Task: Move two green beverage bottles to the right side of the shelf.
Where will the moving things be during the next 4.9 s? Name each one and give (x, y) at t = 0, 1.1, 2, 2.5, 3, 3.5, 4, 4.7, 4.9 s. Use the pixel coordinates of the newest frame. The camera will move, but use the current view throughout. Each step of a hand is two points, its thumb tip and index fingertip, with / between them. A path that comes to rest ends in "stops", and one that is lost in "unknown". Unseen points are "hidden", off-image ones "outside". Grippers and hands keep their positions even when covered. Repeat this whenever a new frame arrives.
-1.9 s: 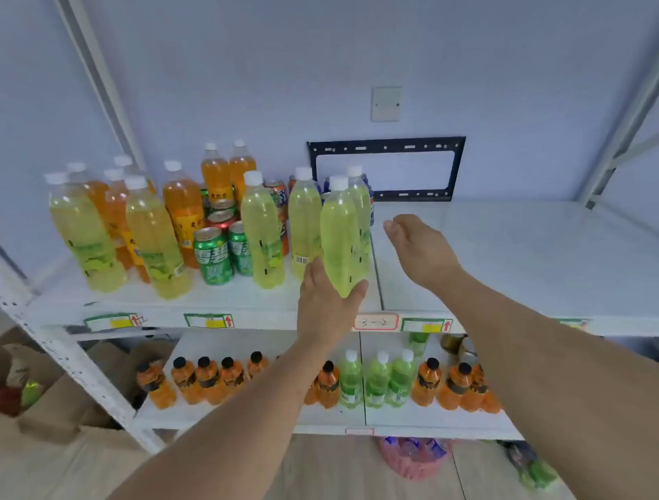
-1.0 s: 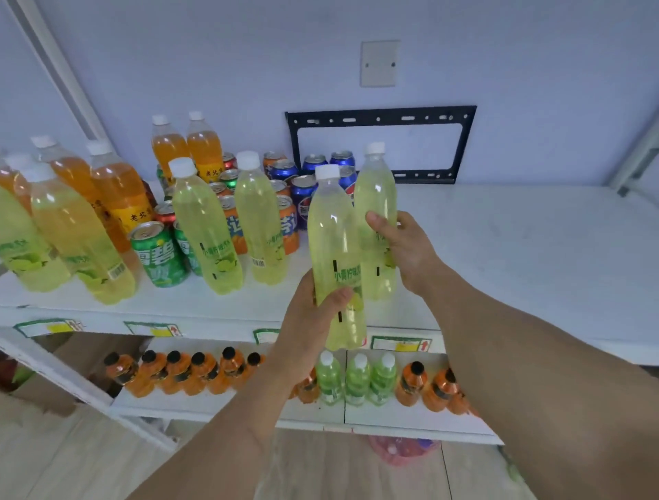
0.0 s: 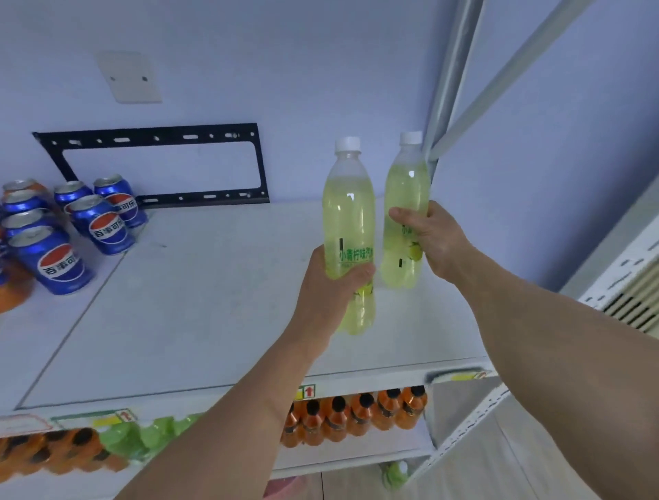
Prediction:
green lime soda bottle: (350, 237) (387, 209) stops
green lime soda bottle: (406, 211) (435, 207) stops
green lime soda bottle: outside outside outside outside outside outside outside (43, 440) (209, 422)
green lime soda bottle: outside outside outside outside outside outside outside (223, 344) (358, 337)
left hand: (371, 264)/(352, 247) (410, 241)/(385, 225) (387, 249)/(362, 234) (234, 405)/(226, 413) outside outside outside (70, 418)/(96, 392) (233, 388)/(236, 377)
right hand: (387, 211)/(394, 211) (419, 251)/(426, 241) (434, 287)/(434, 289) (300, 349)/(298, 345) outside/(15, 373) outside outside (184, 343)/(239, 323) (319, 334)/(365, 318)

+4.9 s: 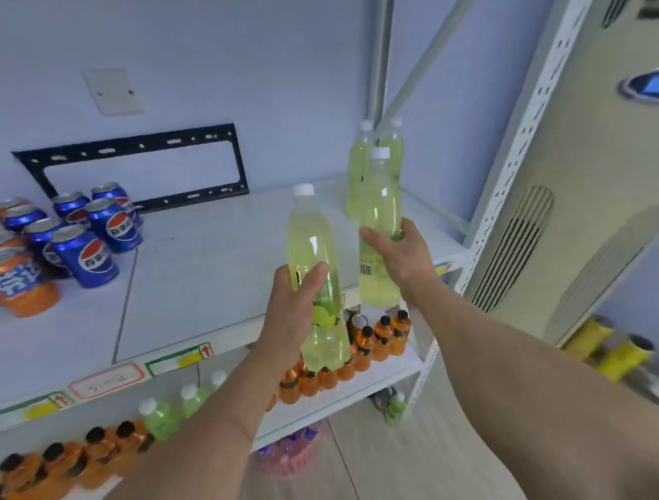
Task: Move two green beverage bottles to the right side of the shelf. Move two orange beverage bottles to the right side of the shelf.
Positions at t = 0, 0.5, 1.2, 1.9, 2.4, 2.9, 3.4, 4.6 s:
green lime soda bottle: (315, 280) (392, 222) (378, 191) (385, 188) (380, 187) stops
green lime soda bottle: (380, 230) (428, 185) (415, 177) stops
left hand: (322, 262)/(315, 265) (397, 208)/(387, 214) (394, 186)/(369, 188) (405, 191)/(374, 185) (398, 195)/(363, 188) (286, 288)/(282, 292) (64, 382)/(49, 390) outside
right hand: (360, 228)/(379, 223) (411, 188)/(421, 185) (400, 190)/(409, 177) (437, 241)/(428, 245) (425, 238)/(417, 241) (339, 252)/(329, 256) (138, 331)/(132, 325) outside

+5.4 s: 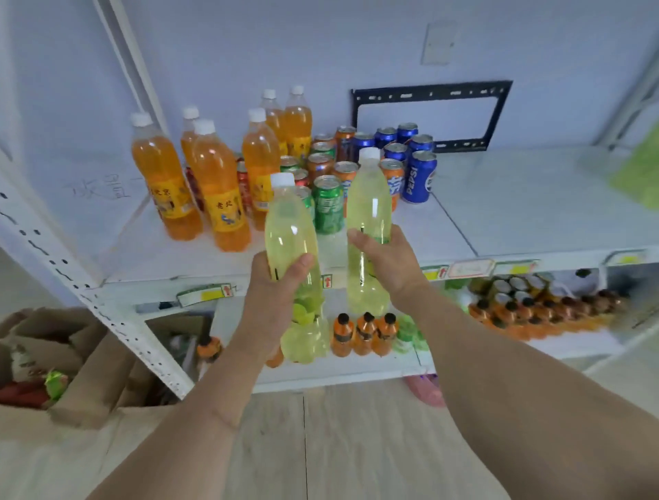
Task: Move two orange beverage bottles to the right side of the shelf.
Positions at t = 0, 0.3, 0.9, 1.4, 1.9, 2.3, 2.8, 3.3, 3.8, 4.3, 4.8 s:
green lime soda bottle: (295, 270) (454, 326) outside outside outside outside outside outside stops
green lime soda bottle: (369, 233) (539, 279) outside outside outside outside stops
left hand: (305, 252)/(291, 245) (461, 288)/(434, 279) outside outside outside outside outside outside outside (563, 270)/(555, 275) (372, 254)/(353, 266)
right hand: (351, 231)/(365, 227) (543, 261)/(528, 266) outside outside outside outside outside outside outside (591, 247)/(573, 244) (392, 226)/(383, 218)

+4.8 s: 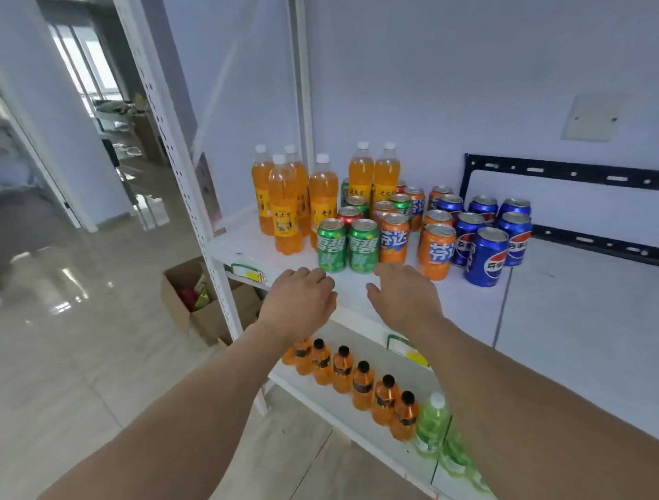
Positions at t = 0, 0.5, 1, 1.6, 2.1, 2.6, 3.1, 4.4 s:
orange soda bottle: (285, 206) (285, 204) (278, 209) (265, 299) (420, 452) outside outside outside
orange soda bottle: (323, 198) (320, 202) (315, 204) (330, 293) (566, 489) outside outside outside
left hand: (331, 291)/(319, 296) (289, 220)/(270, 206) (282, 224)/(276, 207) (261, 304)/(269, 286) (429, 466)/(443, 426) outside outside outside
right hand: (370, 279)/(376, 270) (305, 192)/(343, 173) (294, 195)/(327, 197) (316, 260)/(349, 260) (544, 417)/(565, 438) outside outside outside

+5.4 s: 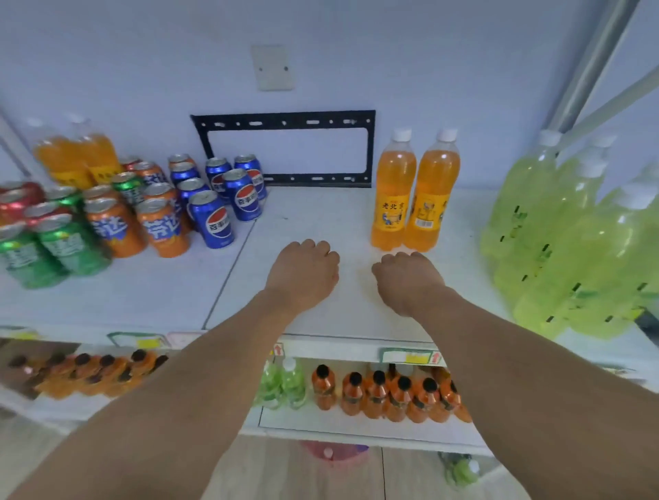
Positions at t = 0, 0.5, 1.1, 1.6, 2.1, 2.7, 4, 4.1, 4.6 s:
orange soda bottle: outside outside outside outside outside outside (318, 281) (334, 272) (365, 257)
orange soda bottle: outside outside outside outside outside outside (409, 246) (426, 236) (440, 217)
left hand: (334, 260)/(326, 259) (92, 349)/(76, 353) outside outside outside outside (336, 280)/(332, 269) (354, 268)/(345, 261) (391, 252)/(364, 248)
right hand: (387, 276)/(379, 269) (160, 310)/(163, 305) outside outside outside outside (387, 226)/(413, 229) (403, 218)/(428, 219) (422, 209)/(442, 200)

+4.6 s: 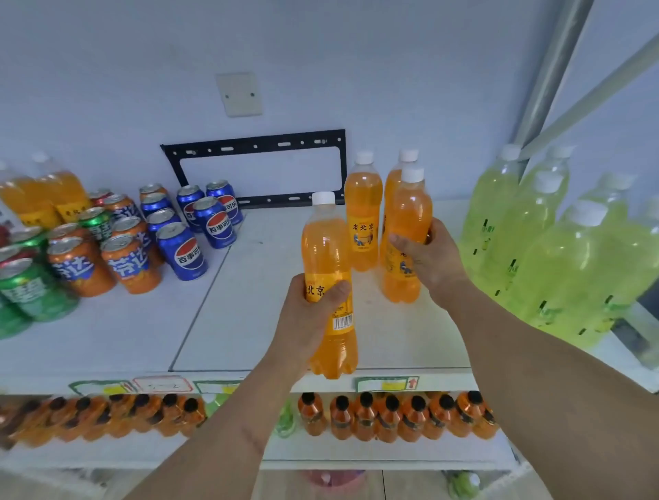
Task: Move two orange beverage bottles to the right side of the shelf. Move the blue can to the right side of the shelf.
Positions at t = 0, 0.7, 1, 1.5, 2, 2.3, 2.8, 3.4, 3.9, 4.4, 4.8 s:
orange soda bottle: (328, 287) (352, 248) (360, 243) (360, 243) (360, 243) hidden hidden hidden hidden hidden hidden
left hand: (352, 281)/(330, 276) (374, 256)/(347, 236) (383, 254)/(358, 233) (357, 279)/(329, 261) (163, 368)/(148, 372) outside outside outside outside (83, 240)/(85, 219) (148, 219)/(155, 191)
right hand: (387, 231)/(408, 219) (406, 319)/(414, 310) (403, 320)/(408, 315) (384, 320)/(385, 314) (219, 359)/(220, 349) (40, 402)/(51, 389) outside outside/(25, 250) (55, 260)/(89, 249) (145, 239)/(186, 227) (157, 249)/(193, 233)

